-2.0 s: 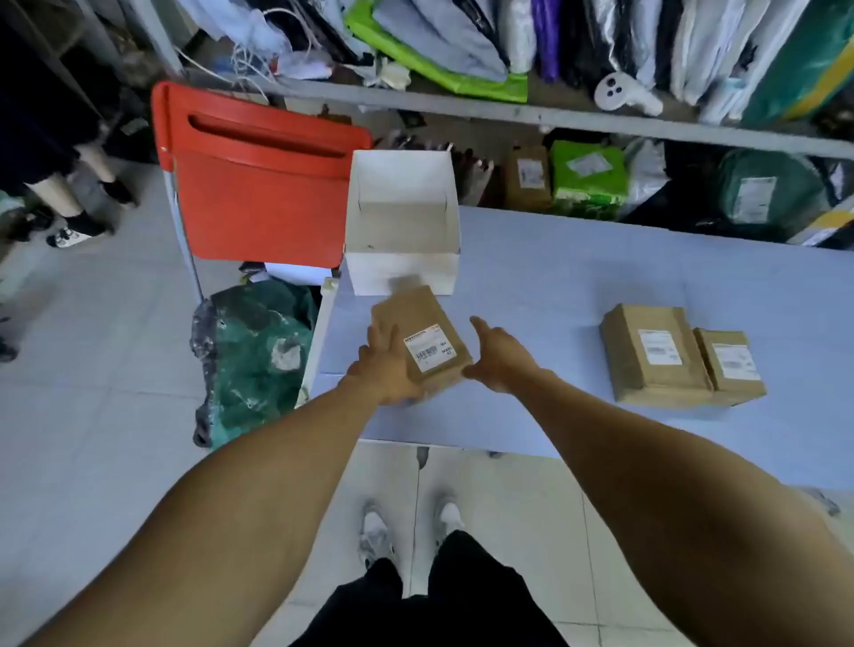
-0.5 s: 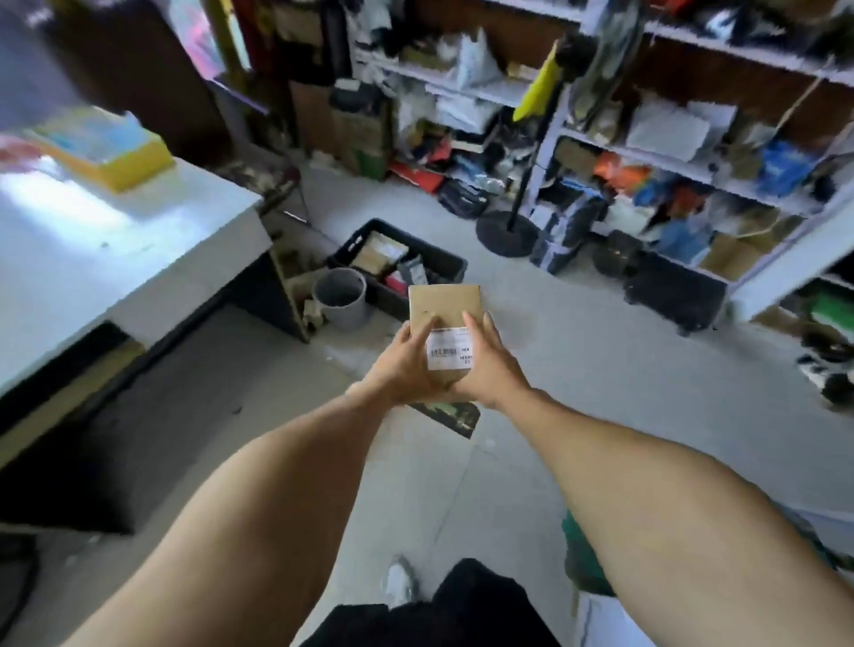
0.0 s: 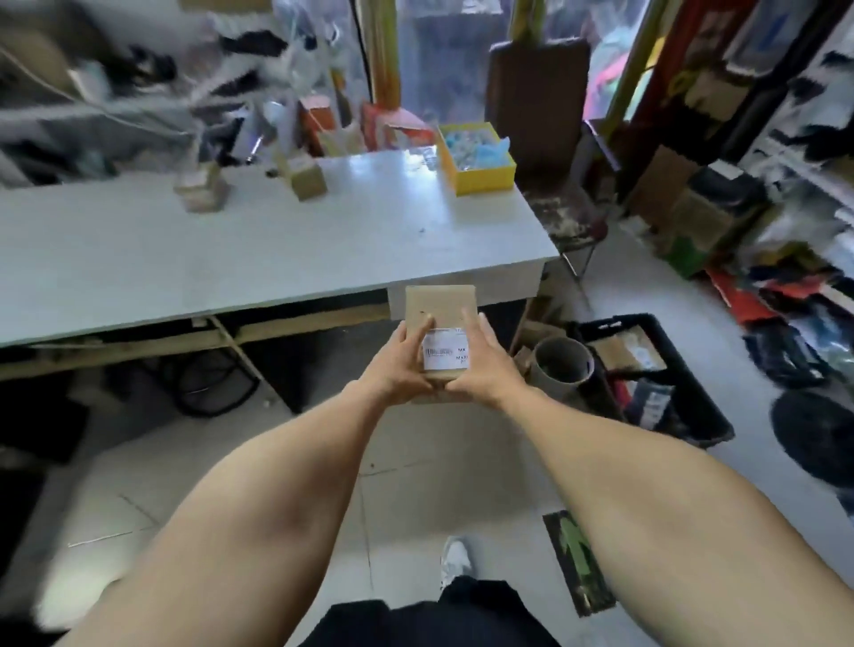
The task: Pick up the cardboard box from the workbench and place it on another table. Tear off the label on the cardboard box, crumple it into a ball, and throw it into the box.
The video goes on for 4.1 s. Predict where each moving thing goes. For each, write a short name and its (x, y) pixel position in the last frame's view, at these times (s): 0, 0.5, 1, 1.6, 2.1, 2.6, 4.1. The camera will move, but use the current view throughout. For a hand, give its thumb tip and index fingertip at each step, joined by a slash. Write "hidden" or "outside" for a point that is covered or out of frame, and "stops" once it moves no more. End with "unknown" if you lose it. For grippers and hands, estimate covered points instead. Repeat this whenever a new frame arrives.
brown cardboard box: (442, 336) (372, 276) (331, 209) (327, 193) (329, 200) stops
white shipping label: (446, 350) (378, 290) (334, 217) (331, 201) (333, 209) stops
left hand: (435, 388)/(424, 316) (377, 326)/(353, 267) (334, 248)/(318, 203) (325, 226)/(317, 190) (333, 217)/(321, 198) stops
right hand: (438, 385)/(465, 307) (380, 322)/(381, 255) (332, 243)/(339, 190) (329, 217)/(338, 178) (341, 210)/(343, 193) (346, 207)/(347, 204) (345, 200)/(345, 198)

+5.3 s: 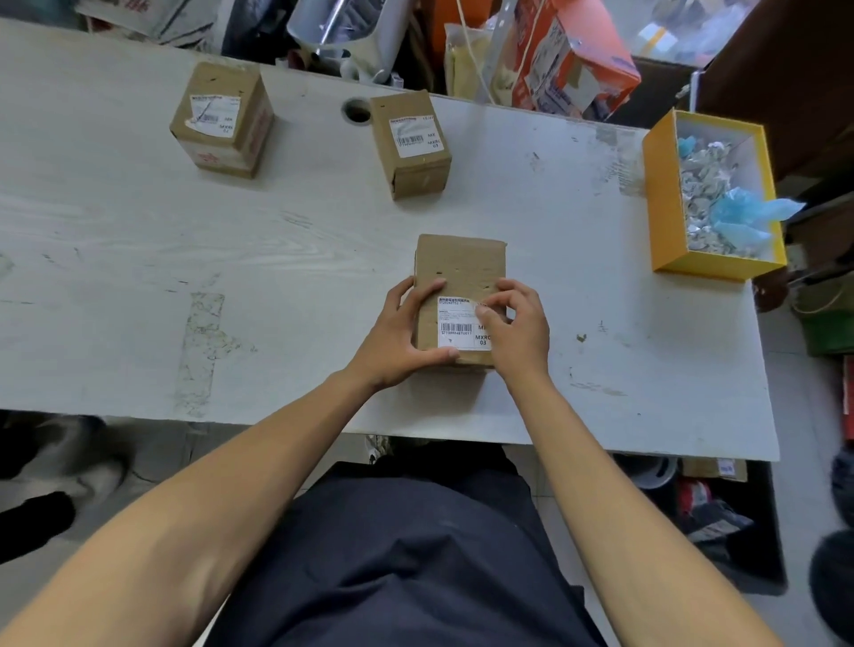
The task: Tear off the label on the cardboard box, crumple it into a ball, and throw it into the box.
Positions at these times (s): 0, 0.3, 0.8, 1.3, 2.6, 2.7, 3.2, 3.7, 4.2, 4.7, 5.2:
left hand: (457, 353)/(442, 280) (458, 354)/(443, 278) (458, 356)/(442, 279) (458, 353)/(443, 278) (450, 337)/(444, 279) (450, 337)/(445, 279) (455, 348)/(444, 279) stops

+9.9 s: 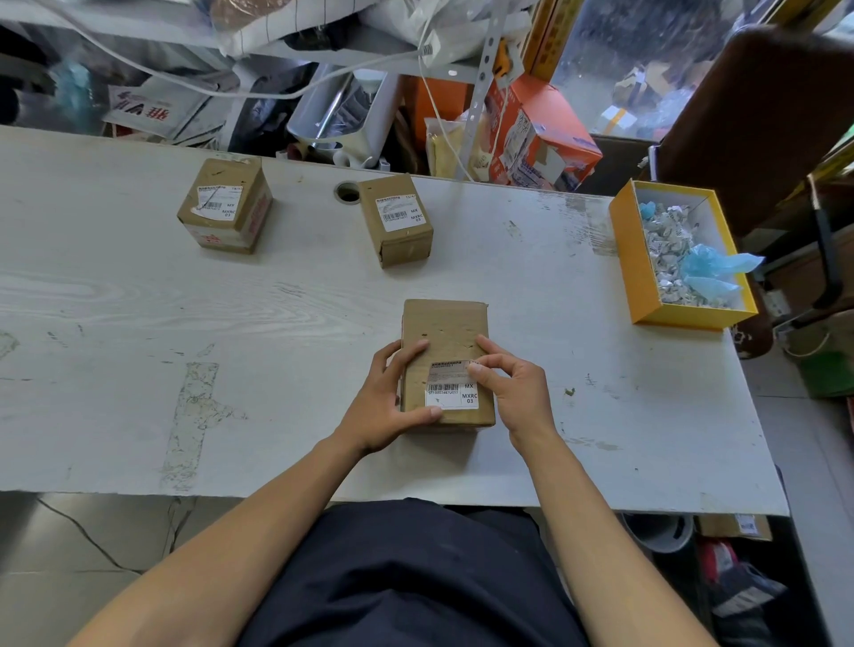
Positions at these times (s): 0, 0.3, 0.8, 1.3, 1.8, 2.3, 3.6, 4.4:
white shipping label: (452, 386) (453, 385) (453, 385) (454, 384) (453, 383) (459, 384) (478, 304) (459, 295)
left hand: (442, 409)/(426, 339) (441, 409)/(427, 339) (440, 409)/(426, 339) (441, 408)/(426, 339) (441, 408)/(426, 340) (441, 408)/(426, 340) (441, 386)/(429, 316) (422, 382)/(443, 332)
right hand: (469, 366)/(470, 370) (470, 367)/(470, 372) (470, 367)/(470, 370) (470, 367)/(470, 371) (471, 367)/(470, 370) (472, 366)/(471, 371) (479, 330)/(495, 307) (440, 413)/(466, 301)

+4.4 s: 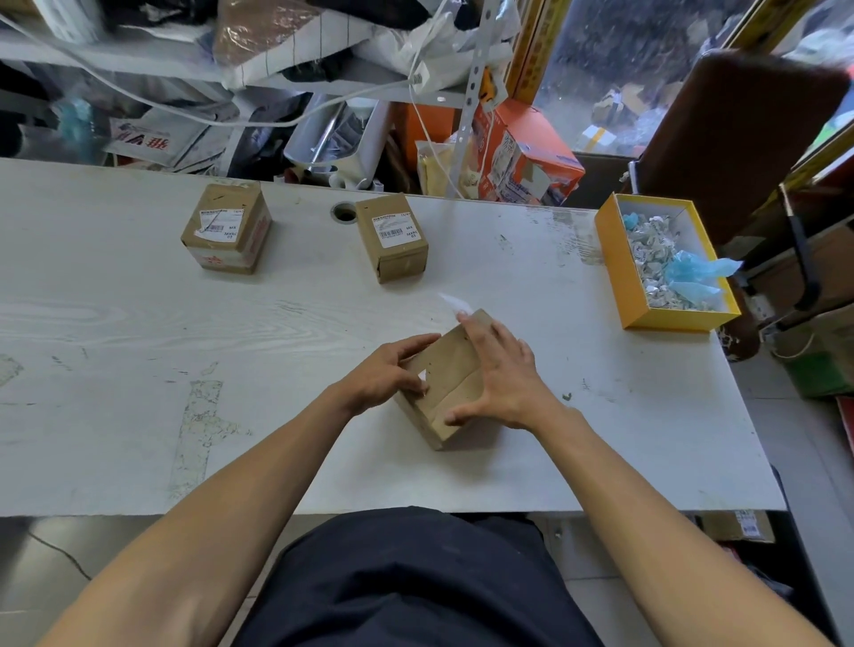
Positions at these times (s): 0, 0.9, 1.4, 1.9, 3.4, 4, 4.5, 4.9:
brown cardboard box: (451, 380) (443, 379) (433, 386) (434, 394) stops
white shipping label: (456, 304) (466, 287) (463, 287) (471, 298) (464, 302) stops
left hand: (424, 390)/(442, 341) (397, 339)/(429, 313) (410, 328)/(429, 321) (441, 346)/(438, 336) (447, 346)/(444, 340) (442, 338)/(445, 339) (436, 330)/(437, 333) (441, 341)/(442, 341)
right hand: (443, 419)/(463, 310) (439, 381)/(478, 294) (426, 386)/(477, 297) (421, 398)/(470, 301) stops

